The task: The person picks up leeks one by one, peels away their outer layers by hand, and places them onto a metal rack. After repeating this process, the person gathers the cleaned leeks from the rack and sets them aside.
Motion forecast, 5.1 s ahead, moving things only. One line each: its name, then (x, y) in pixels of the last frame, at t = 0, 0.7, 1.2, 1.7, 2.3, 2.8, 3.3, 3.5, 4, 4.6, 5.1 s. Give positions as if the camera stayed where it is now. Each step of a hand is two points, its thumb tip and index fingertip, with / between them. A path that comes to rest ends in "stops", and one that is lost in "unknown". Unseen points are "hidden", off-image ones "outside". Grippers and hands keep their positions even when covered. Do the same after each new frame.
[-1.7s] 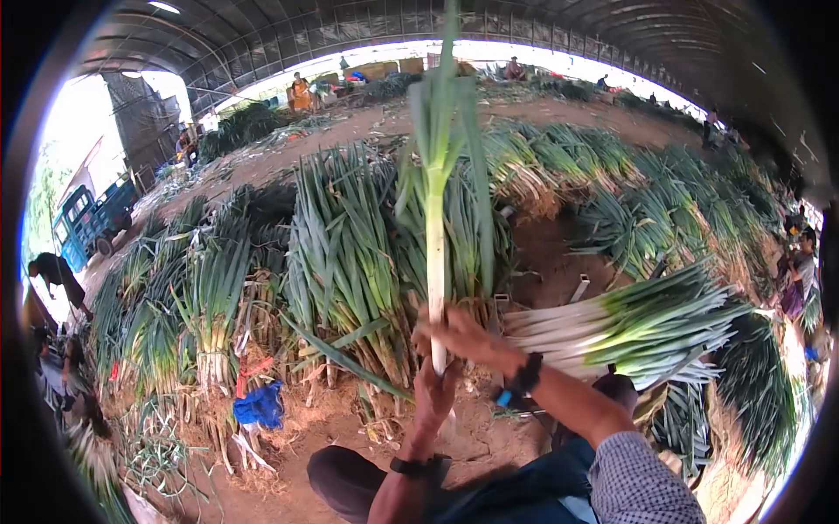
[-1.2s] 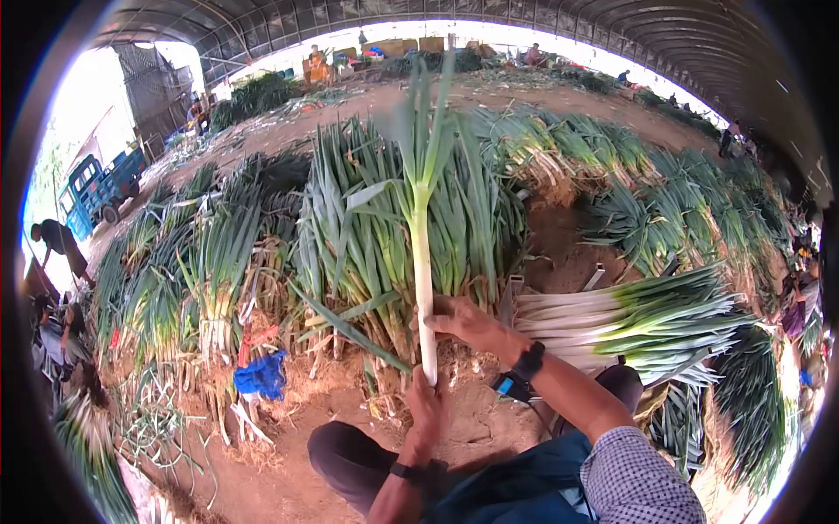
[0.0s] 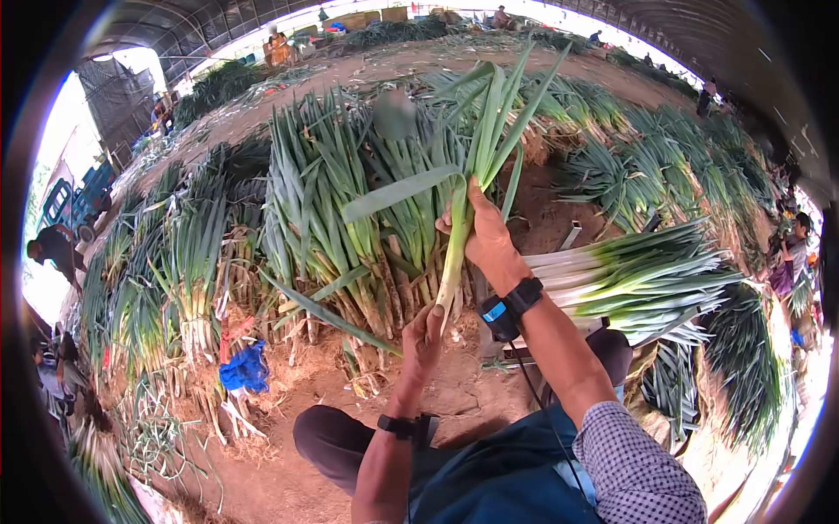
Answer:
large leek with straight white stalk: (463, 210) (445, 241) (438, 250) (460, 259) (508, 226) (507, 233) (473, 229) (480, 230) (487, 235) (545, 197) (537, 196)
left hand: (439, 308)/(445, 311) (439, 269)/(446, 272) (412, 269)/(431, 270) (421, 280)/(423, 284) (447, 300)/(435, 275) (468, 302)/(462, 300) (451, 312)/(443, 307) (458, 312)/(449, 306) (453, 315)/(444, 313) (417, 343)/(396, 316) (462, 312)/(457, 310)
right hand: (473, 180)/(455, 195) (433, 238)/(432, 226) (435, 239)/(429, 233) (458, 233)/(441, 227) (518, 191)/(493, 192) (502, 200)/(503, 207) (472, 216)/(474, 207) (463, 209)/(466, 206) (481, 214)/(506, 203) (560, 178)/(554, 173) (549, 175)/(548, 170)

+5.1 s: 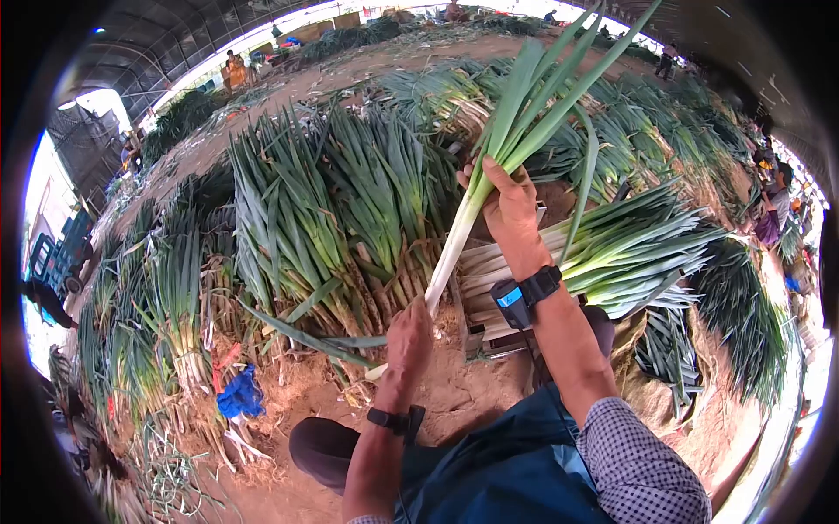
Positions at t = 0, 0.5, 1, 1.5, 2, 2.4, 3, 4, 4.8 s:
large leek with straight white stalk: (482, 183) (472, 200) (534, 180) (528, 186) (507, 190) (545, 159) (487, 189) (487, 171) (499, 190)
left hand: (427, 311)/(423, 309) (388, 317)/(397, 316) (329, 354)/(335, 359) (398, 302)/(406, 307) (384, 352)/(382, 354) (358, 327)/(341, 303) (408, 333)/(417, 334) (410, 336)/(407, 337) (404, 343)/(404, 345)
right hand: (489, 161)/(489, 155) (450, 192)/(455, 192) (530, 149)/(532, 166) (527, 153)/(529, 166) (517, 175)/(508, 159) (550, 139)/(549, 125) (477, 166)/(467, 157) (468, 159)/(470, 159) (498, 161)/(487, 169)

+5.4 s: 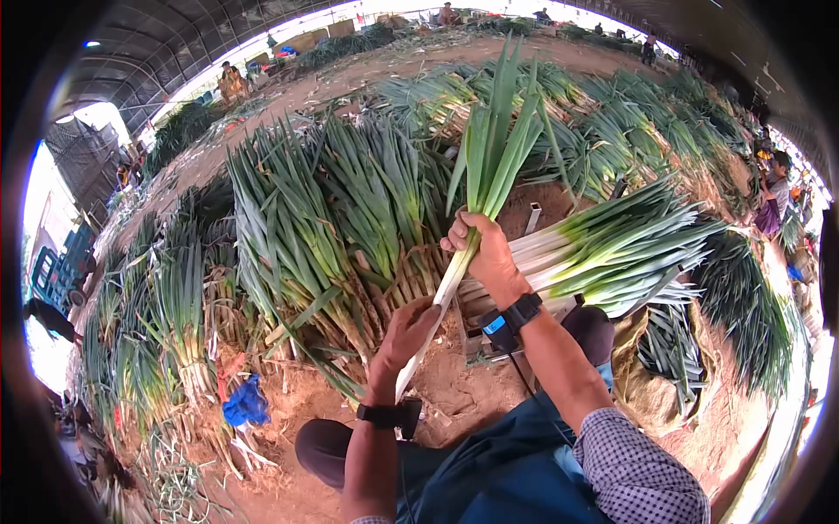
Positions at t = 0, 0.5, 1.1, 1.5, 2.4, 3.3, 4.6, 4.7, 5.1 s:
large leek with straight white stalk: (473, 236) (469, 232) (451, 180) (452, 189) (687, 177) (726, 435) hidden hidden hidden
left hand: (436, 308)/(440, 304) (448, 303)/(450, 310) (427, 314)/(438, 325) (430, 334)/(427, 340) (439, 313)/(431, 317) (469, 321)/(464, 320) (356, 396)/(338, 396) (361, 389)/(352, 385) (339, 387)/(344, 376)
right hand: (465, 214)/(460, 216) (460, 226)/(447, 218) (426, 284)/(418, 277) (439, 193)/(433, 196) (668, 171)/(659, 181) (719, 437)/(716, 439) (669, 325)/(670, 323) (667, 314)/(668, 315) (642, 275)/(639, 275)

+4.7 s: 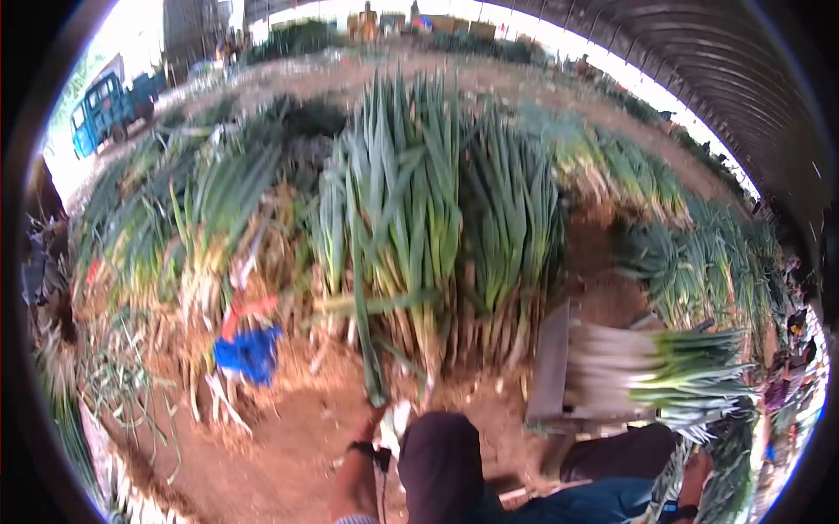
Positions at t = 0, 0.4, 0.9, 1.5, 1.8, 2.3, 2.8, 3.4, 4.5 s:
leek with curved white stalk: (419, 295) (419, 295) (419, 295) (419, 295) (419, 295) (459, 301) (490, 353) (599, 280) (546, 278)
left hand: (394, 402)/(382, 391) (399, 406)/(401, 392) (529, 486)/(529, 462) (453, 392)/(445, 390) (432, 365)/(421, 372) (473, 370)/(472, 385) (537, 500)/(529, 502) (573, 455)/(567, 451) (519, 380)/(529, 382)
right hand: (703, 450)/(702, 451) (715, 415)/(712, 414) unknown

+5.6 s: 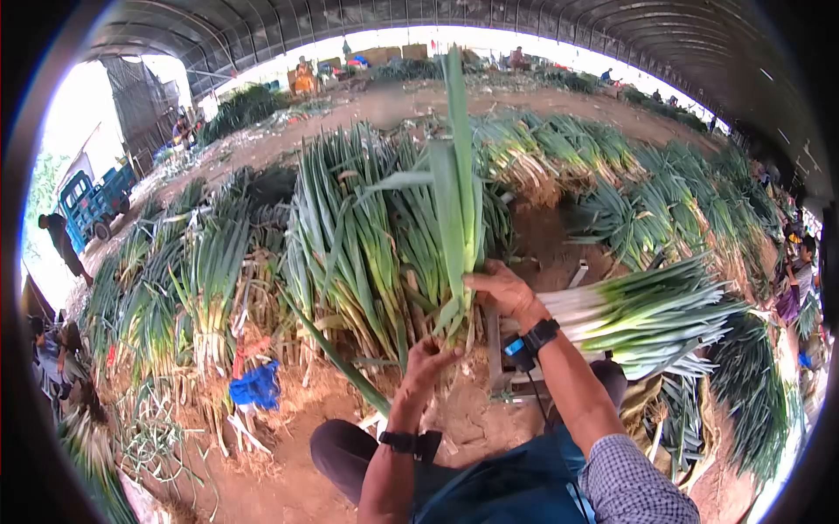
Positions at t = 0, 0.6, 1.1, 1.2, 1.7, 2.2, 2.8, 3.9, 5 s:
leek with curved white stalk: (464, 282) (425, 282) (398, 275) (401, 278) (440, 281) (497, 260) (539, 241) (531, 249) (511, 255)
left hand: (461, 346)/(448, 346) (440, 344)/(440, 349) (398, 339)/(418, 350) (398, 343)/(420, 355) (398, 350)/(410, 352) (385, 352)/(397, 362) (371, 394)/(382, 398) (453, 382)/(453, 363) (444, 396)/(448, 379)
right hand: (466, 277)/(459, 269) (434, 263)/(444, 266) (432, 347)/(442, 353) (431, 314)/(438, 319) (431, 275)/(428, 280) (489, 235)/(489, 243) (533, 211)/(533, 219) (532, 236)/(532, 248) (509, 242)/(509, 257)

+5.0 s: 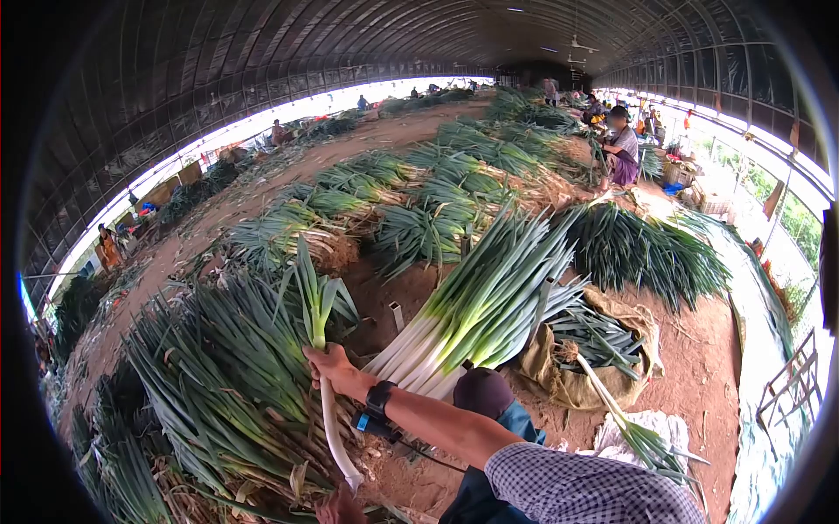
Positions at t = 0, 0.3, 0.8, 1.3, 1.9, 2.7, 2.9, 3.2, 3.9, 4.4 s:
leek with curved white stalk: (319, 351) (320, 352) (325, 304) (296, 356) (295, 374) (291, 396) (277, 408) (271, 420) (294, 414) (307, 415)
left hand: (356, 501)/(347, 486) (364, 495)/(358, 485) outside (311, 475)/(272, 465) (341, 479)/(359, 483) (319, 460)/(345, 460) (314, 468)/(342, 460) (316, 478)/(344, 470) (336, 474)/(357, 478) (339, 475)/(360, 481)
right hand: (303, 347)/(312, 360) (304, 351)/(313, 364) (309, 297)/(312, 309) (285, 343)/(287, 350) (294, 362)/(287, 363) (300, 391)/(297, 395) (297, 409)/(294, 409) (331, 478)/(336, 476) (300, 414)/(294, 424) (312, 427)/(318, 417)

